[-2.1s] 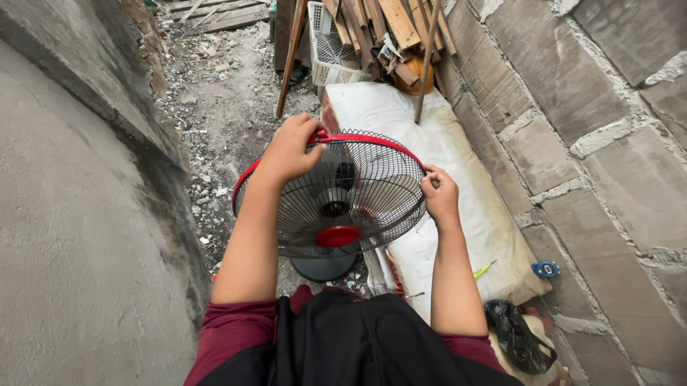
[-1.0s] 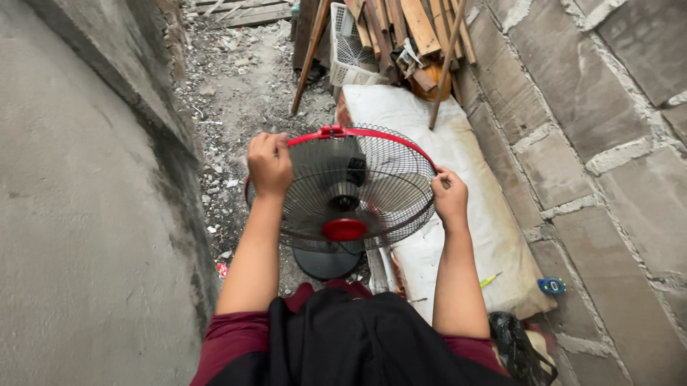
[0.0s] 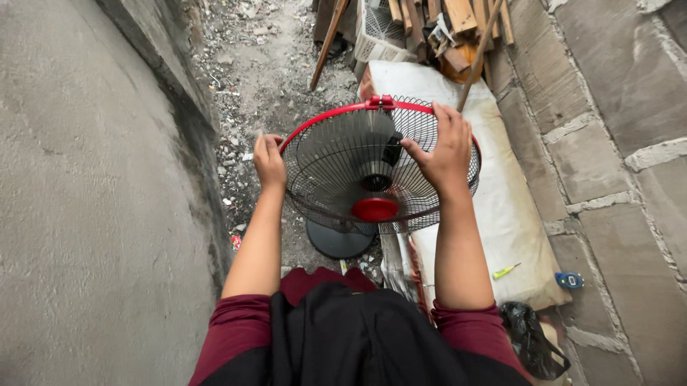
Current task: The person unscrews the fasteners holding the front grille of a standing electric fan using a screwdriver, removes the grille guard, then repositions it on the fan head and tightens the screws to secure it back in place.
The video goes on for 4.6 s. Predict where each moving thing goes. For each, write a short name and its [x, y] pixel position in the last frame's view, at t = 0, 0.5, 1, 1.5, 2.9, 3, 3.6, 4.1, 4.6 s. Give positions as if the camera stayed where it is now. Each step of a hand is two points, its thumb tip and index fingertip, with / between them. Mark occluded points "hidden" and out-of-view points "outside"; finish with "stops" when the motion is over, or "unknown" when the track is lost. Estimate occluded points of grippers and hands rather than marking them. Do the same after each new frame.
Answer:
standing fan with red-rimmed wire grille: [377, 167] [377, 167] [372, 169] [368, 170] [332, 165] [333, 165] [332, 170] [351, 159] [376, 155]
left hand: [267, 132]/[281, 141] [275, 131]/[275, 138] [382, 113]/[374, 100] [381, 119]/[387, 99] [397, 131]/[388, 115] [395, 132]/[384, 112] [374, 181]/[360, 154] [277, 201]/[237, 198] [272, 203]/[285, 188]
right hand: [400, 141]/[436, 103] [403, 142]/[429, 105] [401, 113]/[403, 107] [449, 142]/[449, 133] [429, 174]/[429, 168] [431, 176]/[430, 168] [436, 206]/[427, 193] [407, 225]/[422, 203] [371, 234]/[384, 215]

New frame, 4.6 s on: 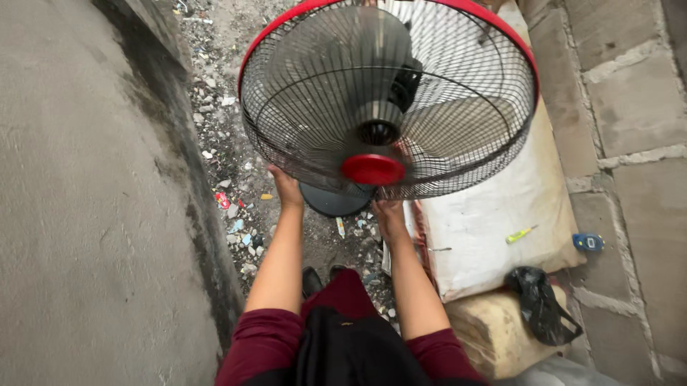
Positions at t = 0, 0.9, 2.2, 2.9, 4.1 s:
standing fan with red-rimmed wire grille: [384, 99] [412, 95] [394, 112] [375, 117] [395, 125]
left hand: [260, 159]/[275, 139] [269, 128]/[272, 112] [359, 45]/[356, 23] [354, 40]/[355, 26] [331, 71]/[325, 56]
right hand: [376, 194]/[391, 172] [325, 189]/[318, 179] [393, 39]/[399, 14] [408, 43]/[411, 27] [483, 78]/[489, 71]

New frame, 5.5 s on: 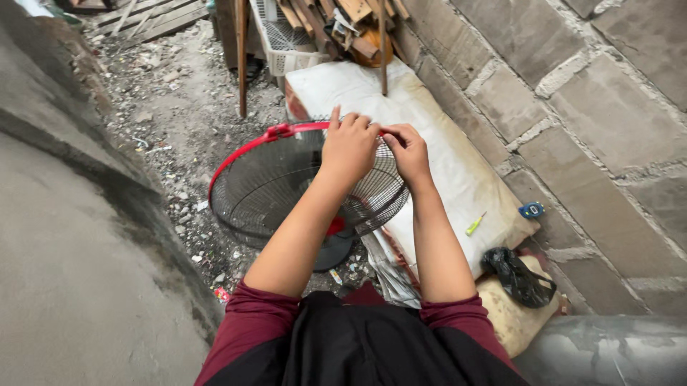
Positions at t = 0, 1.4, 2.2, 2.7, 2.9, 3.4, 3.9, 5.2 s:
standing fan with red-rimmed wire grille: [310, 187] [320, 192] [341, 191] [344, 190] [341, 191] [329, 191] [327, 191] [351, 178]
left hand: [376, 142]/[374, 130] [393, 153]/[397, 148] [373, 145]/[365, 139] [349, 138]/[331, 138] [340, 137]/[327, 137] [321, 142]/[307, 138] [277, 154]/[274, 147] [268, 182]/[265, 173]
right hand: [386, 137]/[385, 130] [404, 157]/[402, 147] [397, 153]/[396, 137] [386, 141]/[387, 129] [370, 139]/[366, 129] [337, 143]/[332, 126] [307, 153]/[307, 135] [301, 149]/[297, 143]

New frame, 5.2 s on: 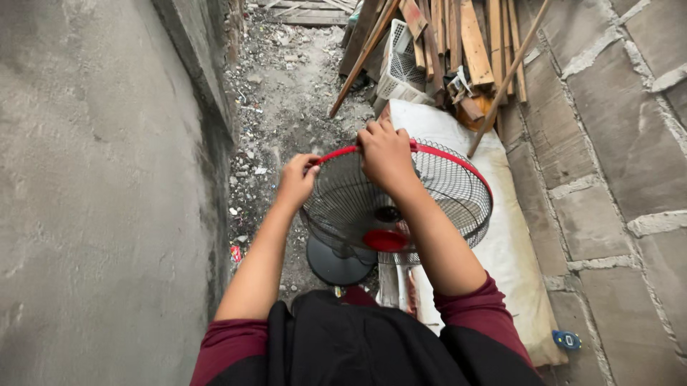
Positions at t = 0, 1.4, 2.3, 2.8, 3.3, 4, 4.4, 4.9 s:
standing fan with red-rimmed wire grille: [395, 202] [409, 207] [409, 209] [405, 203] [405, 204] [390, 204] [376, 200] [362, 197]
left hand: [317, 166]/[319, 157] [309, 198]/[319, 182] [309, 208]/[313, 196] [343, 173]/[339, 157] [352, 158]/[349, 148] [406, 165]/[406, 141] [397, 160]/[401, 149] [420, 172]/[420, 162]
right hand: [363, 150]/[363, 143] [346, 172]/[344, 167] [330, 181]/[331, 176] [356, 176]/[386, 141] [407, 154]/[425, 137] [432, 167]/[438, 161] [447, 181]/[450, 174] [446, 193]/[449, 185]

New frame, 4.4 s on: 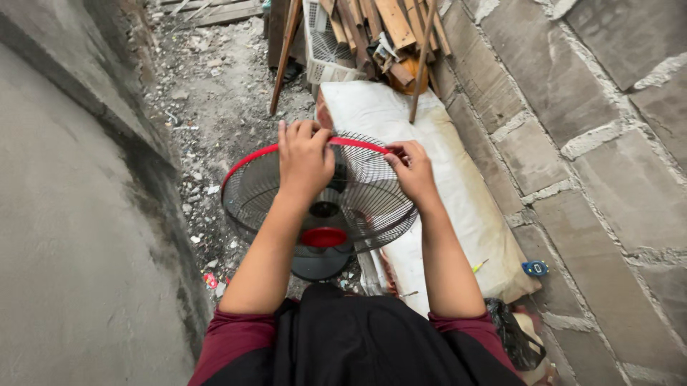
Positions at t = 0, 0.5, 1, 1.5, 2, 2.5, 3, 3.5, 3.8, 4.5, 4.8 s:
standing fan with red-rimmed wire grille: [321, 195] [306, 196] [298, 194] [293, 194] [296, 194] [303, 191] [307, 186] [289, 189] [285, 182] [302, 171] [307, 172]
left hand: [329, 148]/[330, 136] [356, 155]/[353, 144] [376, 164]/[369, 153] [382, 169]/[376, 164] [385, 174]/[388, 163] [355, 217]/[355, 196] [328, 241]/[292, 230] [277, 256]/[240, 265] [255, 259]/[261, 241] [263, 265]/[276, 245] [250, 261]/[255, 252]
right hand: [387, 155]/[388, 147] [391, 167]/[392, 158] [394, 178]/[395, 168] [392, 188]/[390, 181] [396, 200]/[391, 194] [397, 210]/[392, 206] [382, 231]/[385, 216] [357, 248]/[363, 226] [342, 262]/[344, 238] [339, 262]/[341, 253] [336, 261]/[337, 246]

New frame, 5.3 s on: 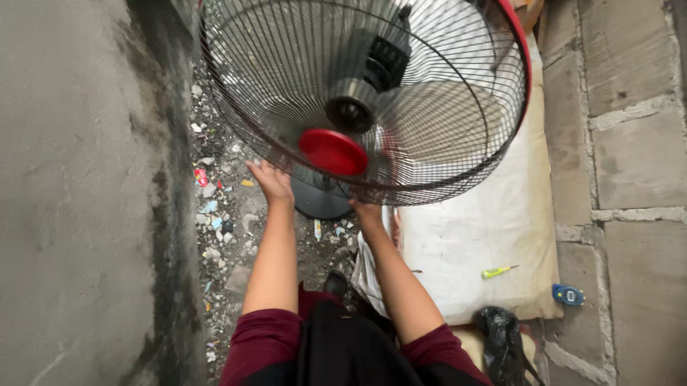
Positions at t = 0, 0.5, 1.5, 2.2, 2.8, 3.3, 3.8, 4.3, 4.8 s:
standing fan with red-rimmed wire grille: [363, 84] [399, 88] [407, 99] [419, 104] [391, 101] [369, 104] [354, 100] [345, 105] [350, 101]
left hand: [235, 153]/[264, 132] [250, 134]/[265, 125] [262, 72]/[279, 66] [303, 47]/[313, 36] [309, 23]/[313, 21] [381, 5]/outside [408, 37]/[410, 15] [402, 36]/[403, 17] [324, 15]/outside
right hand: [342, 192]/[347, 181] [326, 184]/[353, 166] [288, 117]/[282, 87] [337, 29]/[353, 6] [388, 25]/[396, 2] [419, 24]/[421, 15] [430, 45]/[435, 40] [449, 74]/[454, 76] [429, 53]/[433, 32]

